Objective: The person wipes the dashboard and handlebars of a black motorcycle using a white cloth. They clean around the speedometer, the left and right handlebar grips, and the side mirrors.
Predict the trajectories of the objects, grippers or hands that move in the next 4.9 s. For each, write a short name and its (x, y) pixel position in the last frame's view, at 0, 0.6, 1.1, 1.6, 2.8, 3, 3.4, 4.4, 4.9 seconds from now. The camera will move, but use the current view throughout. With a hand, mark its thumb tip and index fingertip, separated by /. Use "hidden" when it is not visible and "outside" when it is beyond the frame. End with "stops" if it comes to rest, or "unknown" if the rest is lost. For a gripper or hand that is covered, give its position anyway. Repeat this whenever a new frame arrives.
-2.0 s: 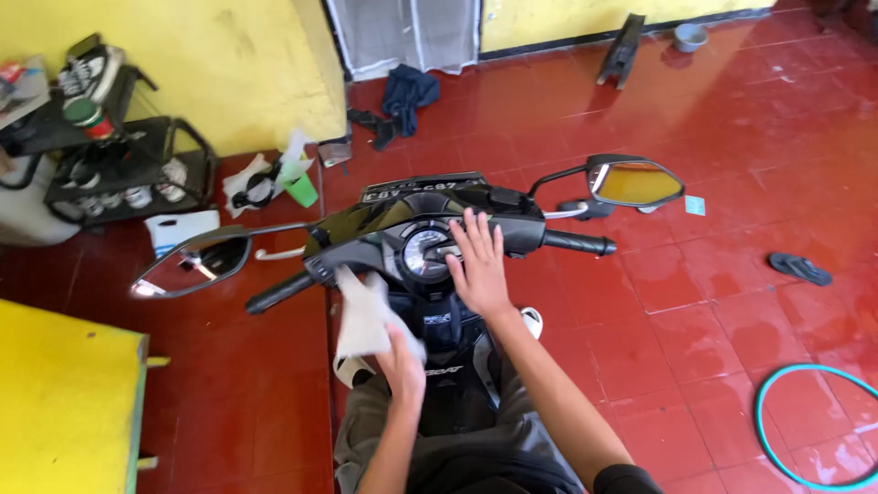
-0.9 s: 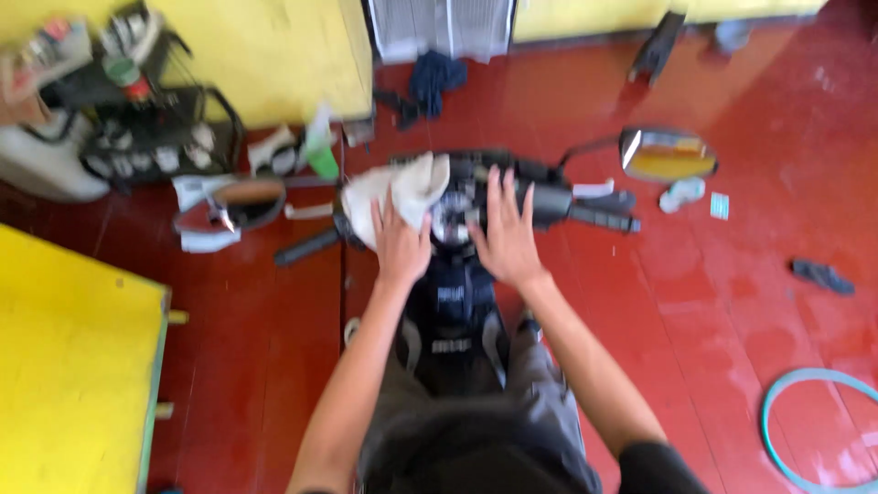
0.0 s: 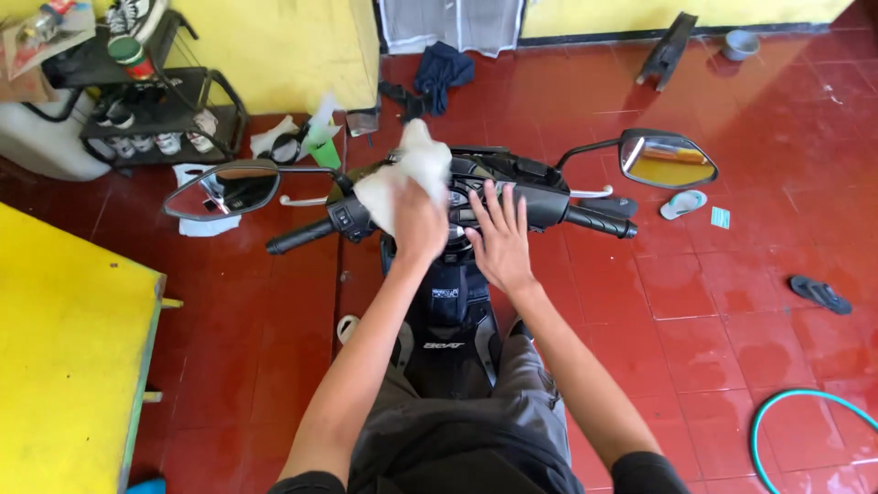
white cleaning cloth: (406, 176) (472, 246) (497, 274) (534, 168) (482, 192) (478, 225) (499, 277) (540, 177) (445, 188)
left hand: (449, 191)/(418, 169) (479, 277)/(480, 250) (493, 276)/(497, 254) (407, 174)/(365, 127) (424, 196)/(408, 170) (413, 189)/(408, 168) (413, 191)/(407, 170) (417, 197)/(408, 167) (423, 221)/(404, 180)
right hand: (467, 230)/(471, 191) (453, 264)/(480, 222) (512, 265)/(509, 259) (541, 174)/(535, 171) (474, 238)/(476, 230) (479, 269)/(477, 246) (530, 255)/(530, 257) (517, 188)/(526, 172) (459, 228)/(419, 187)

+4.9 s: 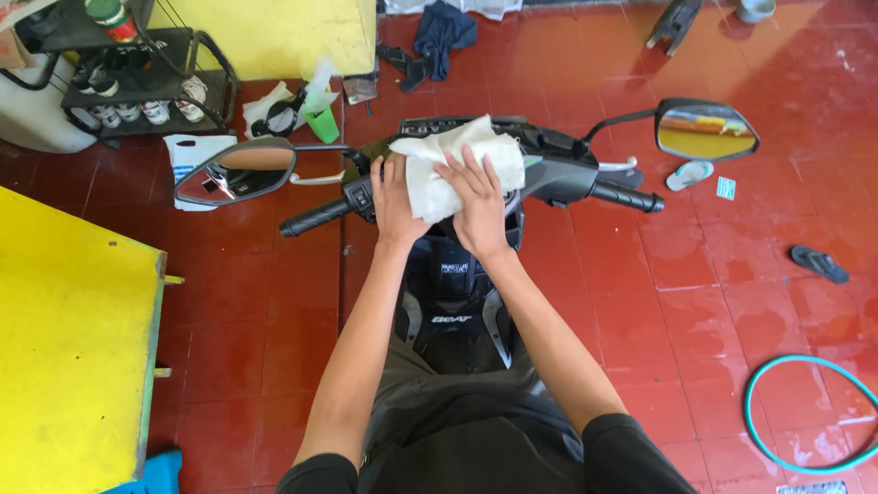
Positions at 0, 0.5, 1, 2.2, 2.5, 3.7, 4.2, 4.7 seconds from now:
white cleaning cloth: (461, 165) (499, 207) (549, 197) (526, 138) (528, 115) (512, 310) (521, 194) (519, 167)
left hand: (435, 199)/(415, 155) (447, 181)/(423, 144) (429, 154)/(429, 141) (367, 133)/(387, 172) (362, 145)/(392, 180) (435, 144)/(423, 134) (436, 145)/(425, 135) (429, 170)/(415, 138)
right hand: (474, 207)/(434, 163) (526, 239)/(514, 202) (592, 192)/(572, 186) (550, 121)/(554, 110) (530, 105)/(521, 115) (538, 273)/(539, 265) (501, 221)/(500, 230) (490, 195)/(501, 190)

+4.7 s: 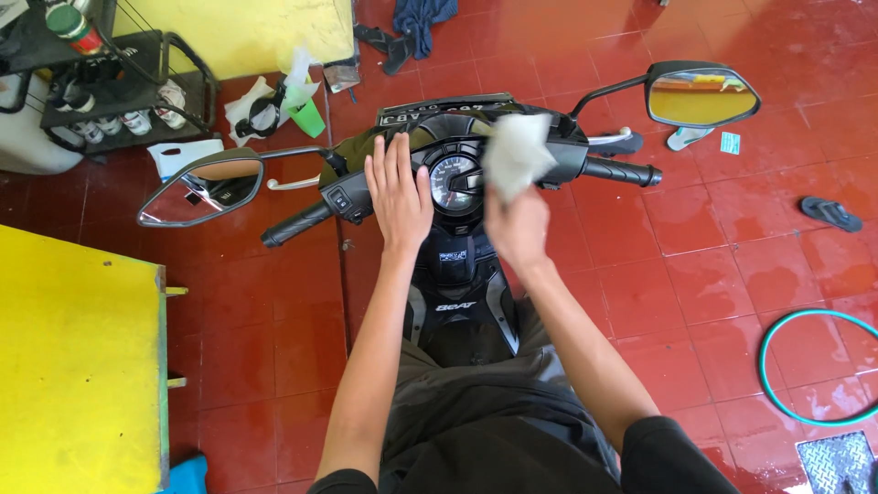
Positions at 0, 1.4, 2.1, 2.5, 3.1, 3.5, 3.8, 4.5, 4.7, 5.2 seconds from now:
white cleaning cloth: (517, 154) (403, 136) (399, 149) (399, 149) (402, 154) (395, 171) (395, 280) (429, 235) (449, 278) (493, 272)
left hand: (423, 167)/(406, 134) (411, 142)/(398, 148) (403, 153)/(397, 150) (405, 153)/(400, 151) (411, 165)/(398, 154) (409, 182)/(402, 175) (385, 278)/(384, 275) (404, 219)/(413, 219) (439, 270)/(439, 269) (415, 206)/(416, 189)
right hand: (489, 187)/(501, 179) (483, 173)/(487, 133) (490, 189)/(525, 136) (477, 202)/(495, 157) (475, 204)/(482, 159) (475, 208)/(484, 163) (474, 210)/(484, 162) (491, 247)/(501, 216) (513, 246)/(489, 249) (504, 252)/(498, 250)

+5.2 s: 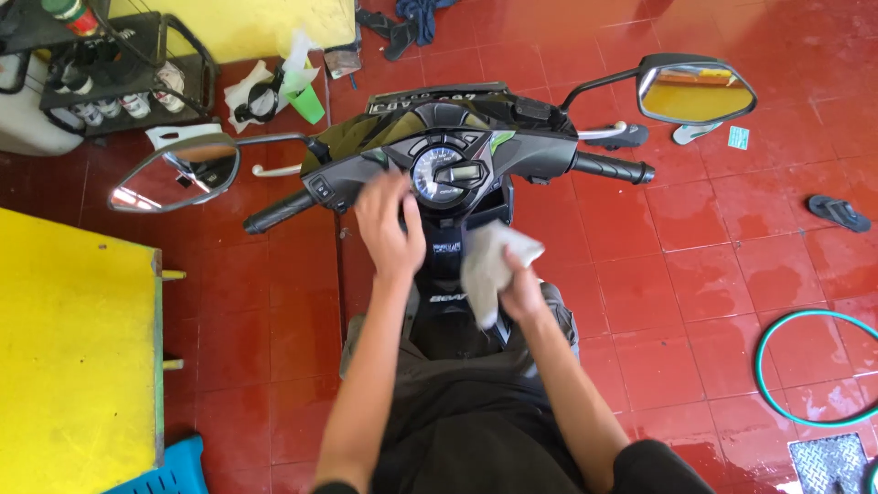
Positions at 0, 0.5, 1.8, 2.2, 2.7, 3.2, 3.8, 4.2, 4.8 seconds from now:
white cleaning cloth: (494, 266) (497, 250) (520, 166) (466, 196) (548, 182) (497, 214) (509, 148) (510, 171) (544, 174)
left hand: (413, 197)/(414, 179) (403, 174)/(398, 131) stops
right hand: (506, 246)/(500, 244) (512, 227)/(515, 225) (499, 183)/(528, 158) (476, 225)/(460, 184) (530, 179)/(545, 170) (480, 226)/(474, 237) (490, 166)/(496, 157) (507, 192)/(503, 214) (522, 176)/(520, 168)

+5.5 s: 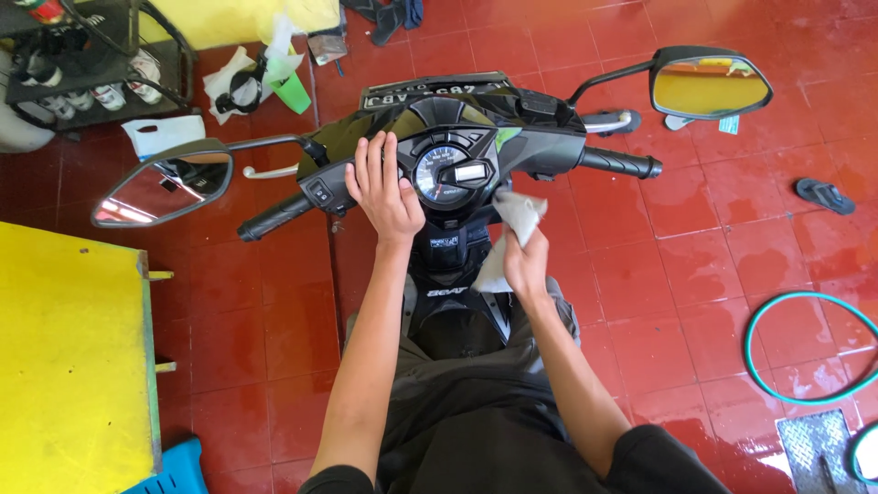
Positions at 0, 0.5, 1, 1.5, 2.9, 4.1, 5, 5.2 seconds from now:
white cleaning cloth: (510, 233) (476, 183) (484, 228) (465, 300) (417, 220) (400, 236) (406, 232) (416, 251)
left hand: (404, 179)/(393, 134) (406, 175)/(395, 131) (392, 195)/(387, 169) (417, 292)/(455, 278) (405, 202)/(417, 197) (417, 251)/(404, 225) (412, 224)/(429, 230) (427, 248)/(443, 250)
right hand: (507, 226)/(501, 230) (478, 214)/(469, 176) (488, 254)/(479, 219) (462, 271)/(462, 266) (488, 132)/(482, 98) (484, 144)/(471, 122) stops

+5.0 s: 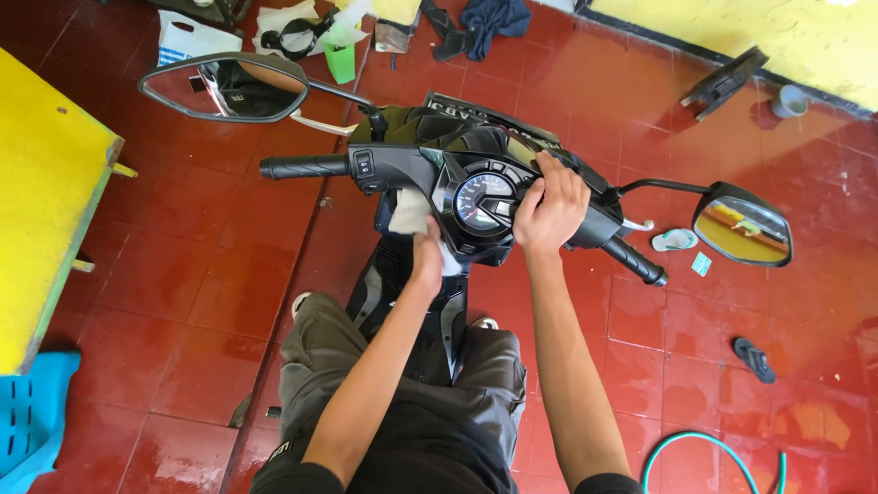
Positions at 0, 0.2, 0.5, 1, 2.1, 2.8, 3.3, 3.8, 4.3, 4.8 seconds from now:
white cleaning cloth: (417, 222) (421, 244) (420, 219) (435, 257) (492, 295) (448, 281) (469, 267) (506, 252) (478, 261) (485, 262)
left hand: (428, 217)/(437, 231) (435, 245)/(444, 254) (428, 201)/(424, 214) (442, 261)/(441, 252) (509, 162)/(513, 129) (498, 155)/(519, 129) (503, 154)/(517, 127) (497, 150)/(518, 127) stops
right hand: (541, 179)/(535, 155) (540, 178)/(534, 155) (542, 177)/(536, 152) (549, 174)/(544, 150) (506, 282)/(496, 283) (465, 271)/(457, 283) (481, 258)/(479, 239) (523, 232)/(523, 233) (495, 231)/(490, 227) (501, 240)/(494, 239)

